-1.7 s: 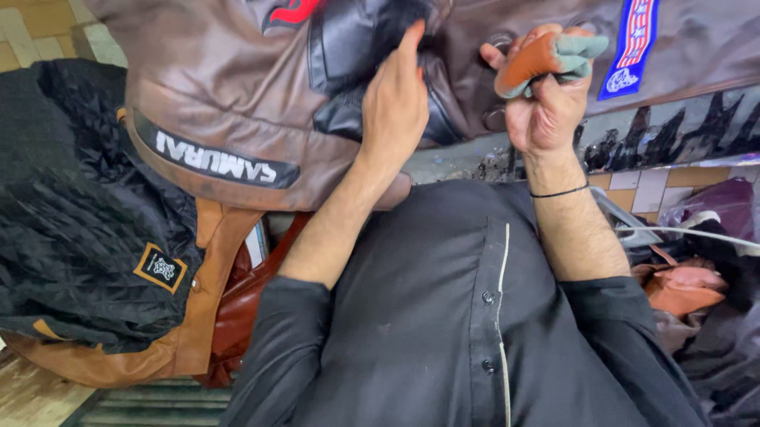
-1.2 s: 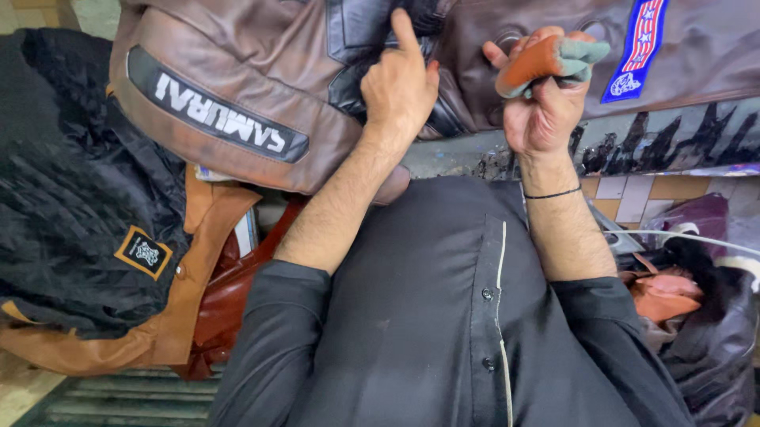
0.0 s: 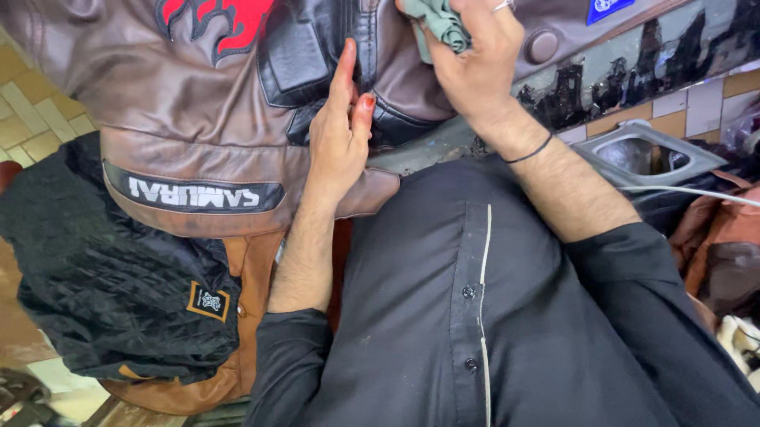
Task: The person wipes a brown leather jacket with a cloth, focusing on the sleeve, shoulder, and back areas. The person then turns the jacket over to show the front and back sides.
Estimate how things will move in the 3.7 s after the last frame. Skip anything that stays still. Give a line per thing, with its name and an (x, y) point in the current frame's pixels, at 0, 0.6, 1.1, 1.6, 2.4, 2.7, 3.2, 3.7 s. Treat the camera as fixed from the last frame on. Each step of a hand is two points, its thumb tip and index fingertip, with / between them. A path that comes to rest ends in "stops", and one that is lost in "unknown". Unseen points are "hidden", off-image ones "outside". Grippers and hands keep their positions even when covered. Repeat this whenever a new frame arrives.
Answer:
green cloth with orange stain: (437, 21) (439, 51) (456, 19) (412, 61) (466, 75) (442, 67) (421, 101) (487, 49)
brown leather Samurai jacket: (285, 83) (261, 87) (267, 86) (272, 87) (262, 91) (271, 89) (290, 91) (285, 83)
left hand: (367, 100)/(343, 49) (389, 103)/(360, 60) (378, 110)/(353, 55) (385, 123)/(358, 52) (389, 115)/(359, 59) (388, 122)/(371, 60) (400, 123)/(368, 48) (395, 125)/(369, 52)
right hand: (423, 29)/(435, 8) (426, 78)/(437, 52) (451, 37)/(446, 12) (446, 71)/(410, 52) (491, 71)/(470, 67) (461, 69)/(432, 62) (438, 87)/(421, 81) (528, 55)/(494, 32)

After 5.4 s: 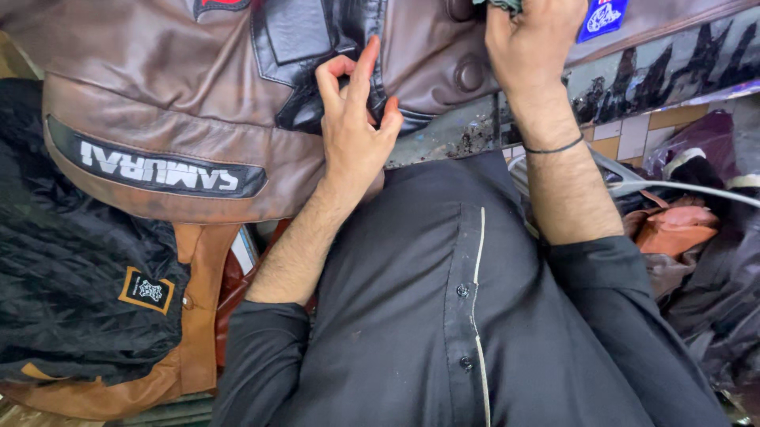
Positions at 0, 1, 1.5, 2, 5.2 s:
green cloth with orange stain: hidden (488, 56) (512, 54) (538, 52) (586, 44)
brown leather Samurai jacket: (273, 65) (263, 66) (257, 67) (259, 67) hidden

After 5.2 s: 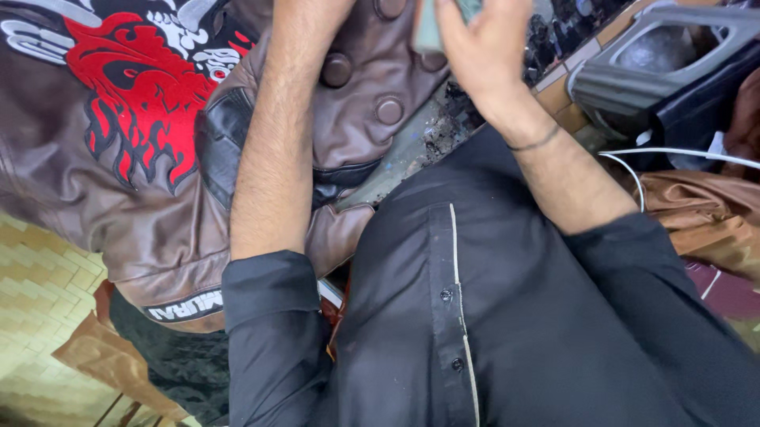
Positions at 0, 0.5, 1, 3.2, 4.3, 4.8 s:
green cloth with orange stain: (439, 21) (477, 20) (561, 3) outside hidden hidden
right hand: (444, 3)/(459, 11) (486, 4)/(503, 2) (562, 0)/outside outside unknown

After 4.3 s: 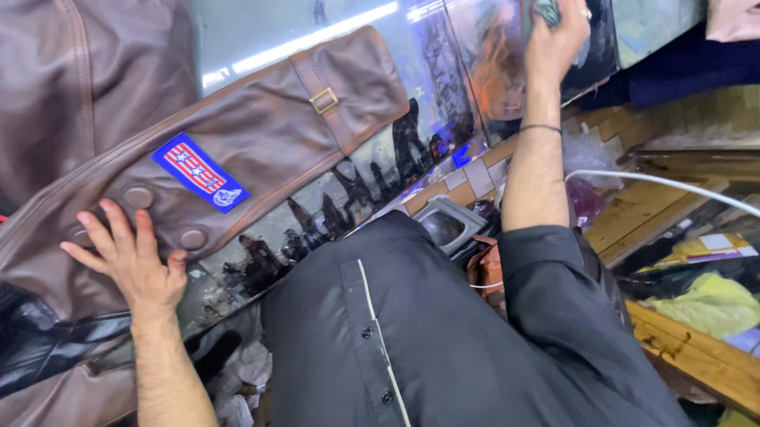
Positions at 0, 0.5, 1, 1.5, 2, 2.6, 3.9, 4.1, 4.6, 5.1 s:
green cloth with orange stain: (544, 14) outside (548, 20) (543, 88) (557, 57) (553, 62) hidden (309, 175) (214, 274) (240, 230)
left hand: (183, 248)/(139, 206) (205, 253)/(158, 216) (218, 250)/(170, 217) (217, 253)/(170, 220) (218, 258)/(172, 224) (217, 259)/(171, 227) (202, 291)/(172, 226) (202, 282)/(161, 222) (212, 285)/(166, 216) (212, 291)/(168, 218)
right hand: (532, 14)/(544, 2) outside (550, 25)/(558, 12) (556, 87)/(544, 72) (572, 66)/(567, 50) (538, 79)/(530, 62) unknown

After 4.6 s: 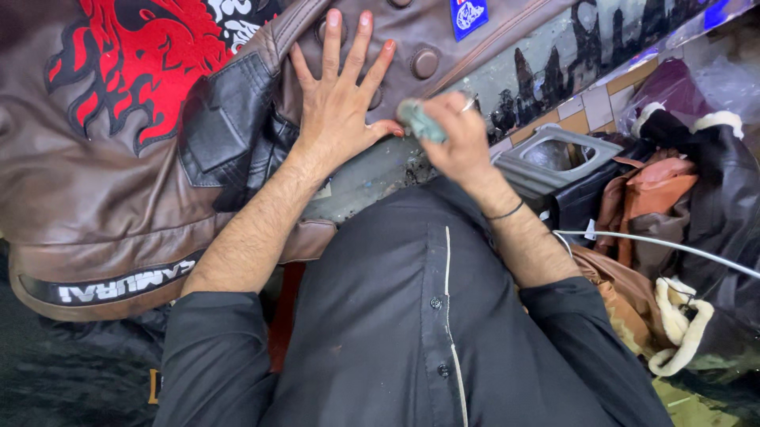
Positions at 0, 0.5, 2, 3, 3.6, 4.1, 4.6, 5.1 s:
green cloth with orange stain: (419, 120) (456, 78) (479, 78) (469, 77) (467, 37) (426, 76) (423, 92) (435, 71)
brown leather Samurai jacket: (214, 130) (214, 130) (230, 120) (221, 123) (222, 119) (228, 121) stops
left hand: (404, 136)/(395, 41) (402, 142)/(393, 45) (428, 115)/(423, 21) (427, 109)/(425, 21) (406, 102)/(403, 3) (402, 114)/(406, 7) (402, 119)/(406, 10) (401, 126)/(402, 14)
right hand: (429, 115)/(440, 100) (450, 94)/(457, 75) (461, 66)/(473, 51) (459, 48)/(464, 45) (458, 45)/(463, 43) (427, 61)/(430, 50) (428, 61)/(432, 56) (422, 70)/(422, 64)

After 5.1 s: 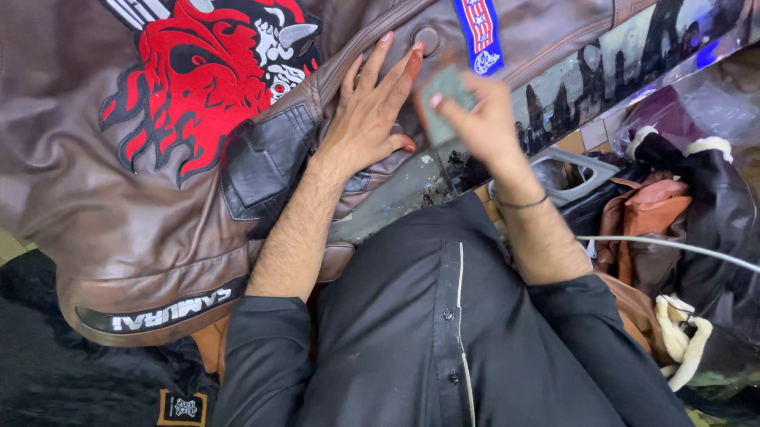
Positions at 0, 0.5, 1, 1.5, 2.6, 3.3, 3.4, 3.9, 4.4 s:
green cloth with orange stain: (443, 104) (465, 73) (471, 119) (431, 154) hidden (443, 115) (443, 117) (430, 171) (414, 164)
brown leather Samurai jacket: (255, 154) (257, 156) (255, 150) (250, 151) (239, 163) (264, 181) stops
left hand: (410, 153)/(414, 55) (412, 155)/(414, 55) (412, 157)/(418, 54) (408, 157)/(420, 57) (379, 187)/(370, 105) (388, 197)/(381, 127) (388, 197)/(381, 129) (383, 205)/(380, 140) (370, 175)/(345, 138)
right hand: (431, 103)/(431, 97) (460, 68)/(467, 64) (469, 121)/(472, 113) (444, 160)/(440, 135) unknown

